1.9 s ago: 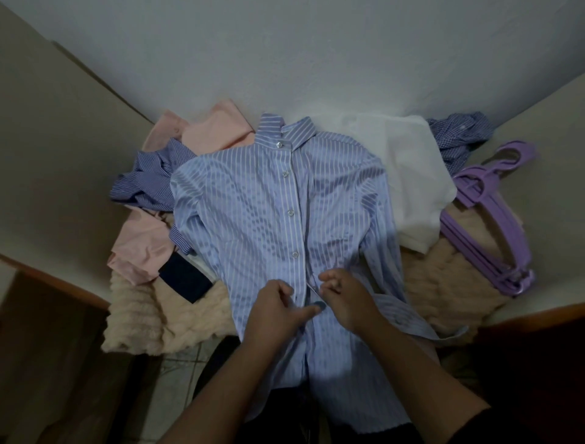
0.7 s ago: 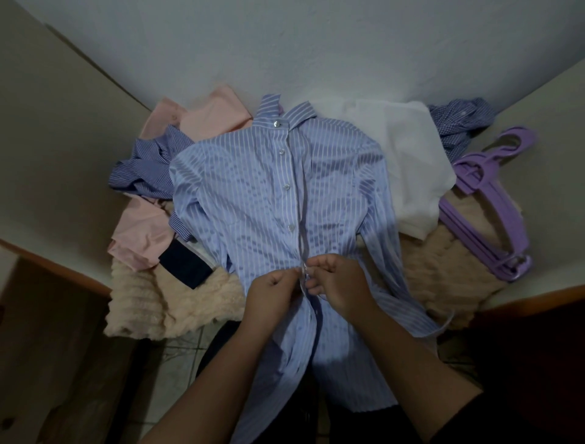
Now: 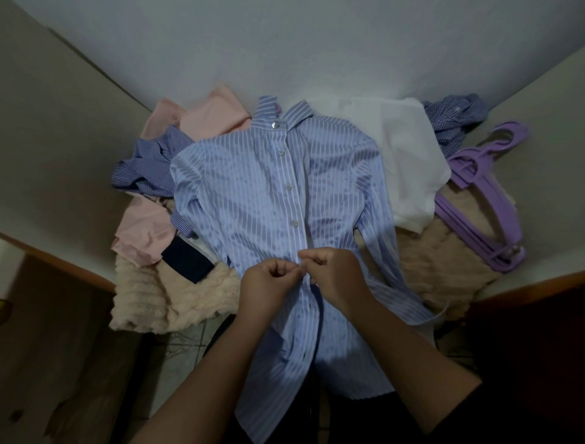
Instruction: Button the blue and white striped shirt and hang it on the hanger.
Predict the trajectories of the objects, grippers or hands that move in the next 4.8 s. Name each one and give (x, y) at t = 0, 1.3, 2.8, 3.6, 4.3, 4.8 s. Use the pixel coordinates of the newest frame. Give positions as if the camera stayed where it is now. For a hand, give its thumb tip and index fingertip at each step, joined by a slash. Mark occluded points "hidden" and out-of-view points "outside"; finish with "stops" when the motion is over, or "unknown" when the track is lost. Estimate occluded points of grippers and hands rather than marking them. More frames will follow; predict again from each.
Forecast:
blue and white striped shirt: (292, 229) (296, 219) stops
left hand: (301, 265)/(299, 273) (318, 260)/(297, 263) (299, 252)/(310, 260) (303, 253)/(302, 258) (310, 258)/(306, 269) (313, 252)/(313, 258)
right hand: (304, 257)/(300, 248) (316, 269)/(313, 248) (312, 243)/(327, 232) (304, 245)/(297, 235) (317, 245)/(305, 242) (317, 241)/(328, 241)

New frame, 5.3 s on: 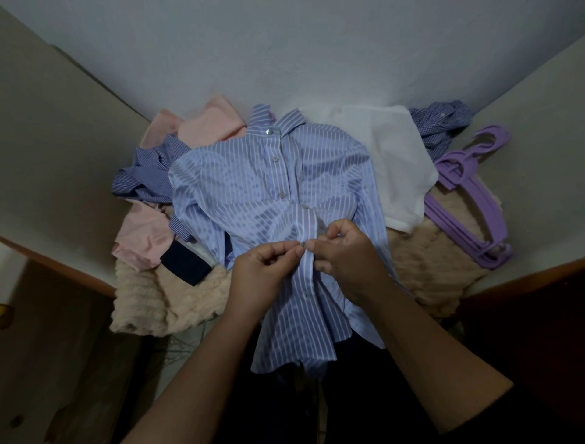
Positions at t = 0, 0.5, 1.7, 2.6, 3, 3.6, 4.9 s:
left hand: (299, 249)/(301, 244) (300, 246)/(302, 249) (308, 248)/(307, 234) (309, 252)/(309, 238) (308, 254)/(312, 243) (310, 262)/(311, 251) (313, 272)/(312, 258)
right hand: (307, 241)/(330, 237) (311, 211)/(320, 205) (317, 242)/(317, 230) (318, 248)/(315, 246) (317, 251)/(314, 242) (315, 254)/(311, 246) (318, 264)/(311, 258)

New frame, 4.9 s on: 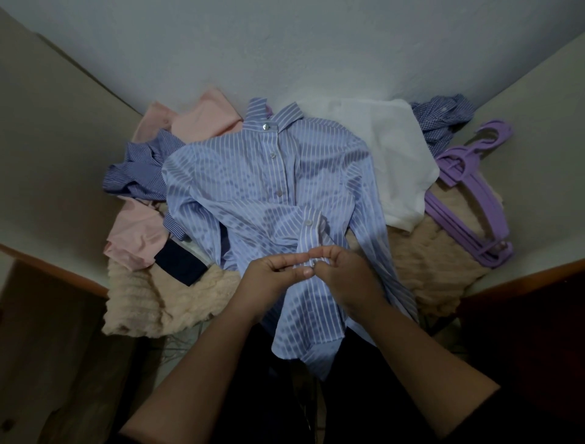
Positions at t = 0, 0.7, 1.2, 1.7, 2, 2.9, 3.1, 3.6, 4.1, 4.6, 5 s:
blue and white striped shirt: (285, 216) (284, 216) (290, 216) (282, 201) (278, 193) (285, 238) (286, 249) (285, 261) (280, 225) (282, 201) (281, 199)
purple plastic hanger: hidden hidden hidden hidden hidden (284, 170) (282, 185) (281, 207) (287, 139) (285, 133) (286, 127)
left hand: (311, 273)/(311, 258) (299, 277)/(300, 262) (290, 196)/(290, 183) (279, 101)/(269, 93) (258, 110)/(266, 100) (239, 146)/(252, 115) (233, 174)/(252, 145) (236, 199)/(256, 186) (236, 127)/(243, 111) (244, 119)/(248, 114) (248, 113)/(253, 111)
right hand: (316, 264)/(310, 258) (304, 275)/(303, 263) (310, 198)/(304, 190) (292, 117)/(288, 104) (291, 118)/(289, 106) (306, 141)/(296, 109) (303, 143)/(293, 132) (330, 181)/(315, 173) (328, 132)/(323, 114) (322, 136)/(320, 122) (319, 113)/(317, 117)

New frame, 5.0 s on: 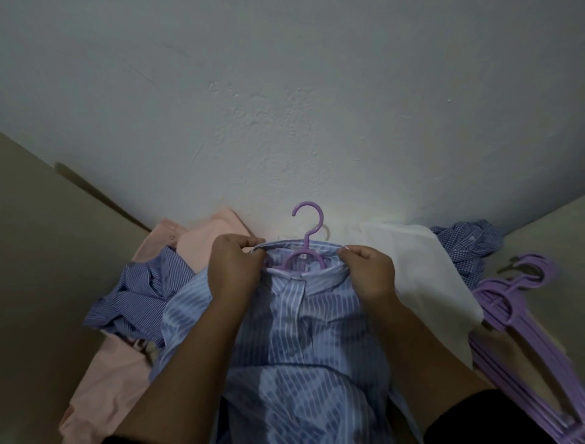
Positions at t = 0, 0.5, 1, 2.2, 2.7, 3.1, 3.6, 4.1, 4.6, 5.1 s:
blue and white striped shirt: (297, 357) (297, 358) (334, 331) (406, 286) (223, 262) outside (70, 223) (114, 173) (94, 208) outside
purple plastic hanger: (303, 263) (301, 270) (354, 149) hidden hidden hidden hidden hidden hidden hidden
left hand: (261, 249)/(267, 246) (265, 245)/(274, 250) (302, 91)/(304, 128) unknown
right hand: (340, 249)/(337, 251) (307, 257)/(313, 261) (353, 102)/(376, 110) unknown

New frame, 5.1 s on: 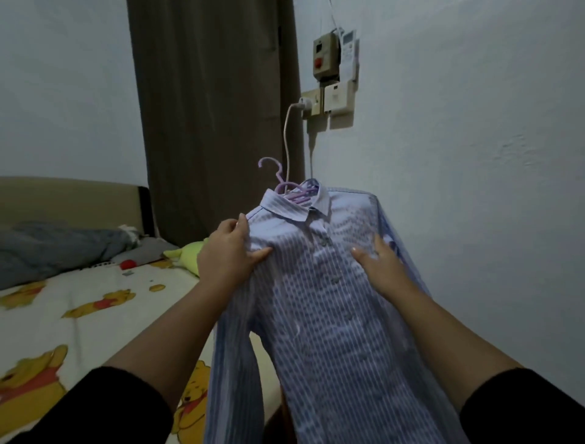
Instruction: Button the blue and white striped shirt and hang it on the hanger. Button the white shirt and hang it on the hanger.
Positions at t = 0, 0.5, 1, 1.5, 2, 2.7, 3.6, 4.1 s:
blue and white striped shirt: (329, 316) (316, 344) (327, 364) (336, 369) stops
purple plastic hanger: (294, 194) (273, 242) hidden hidden hidden hidden hidden hidden
left hand: (271, 243)/(241, 208) (268, 267)/(243, 271) (297, 277)/(292, 263) (477, 403)/(468, 370) outside outside outside outside
right hand: (349, 244)/(373, 230) (325, 275)/(343, 265) (332, 289)/(346, 272) (497, 420)/(513, 392) outside outside outside outside

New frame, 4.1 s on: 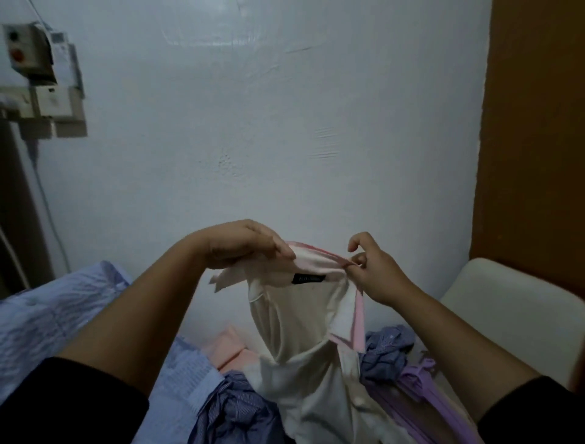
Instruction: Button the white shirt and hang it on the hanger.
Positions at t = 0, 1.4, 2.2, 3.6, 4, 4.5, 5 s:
white shirt with pink-trimmed collar: (311, 366) (334, 277) outside outside stops
purple plastic hanger: (415, 383) (415, 383) (415, 383) (415, 383) (421, 382) (436, 416) (356, 402)
left hand: (279, 257)/(291, 260) (227, 130)/(242, 82) (257, 356)/(260, 356) (376, 443)/(348, 402) (372, 435)/(345, 392) (333, 420)/(308, 381) (277, 414)/(259, 382)
right hand: (347, 264)/(348, 251) (421, 123)/(412, 79) (352, 356)/(349, 361) (416, 437)/(446, 406) (440, 440)/(455, 413) outside outside/(388, 417)

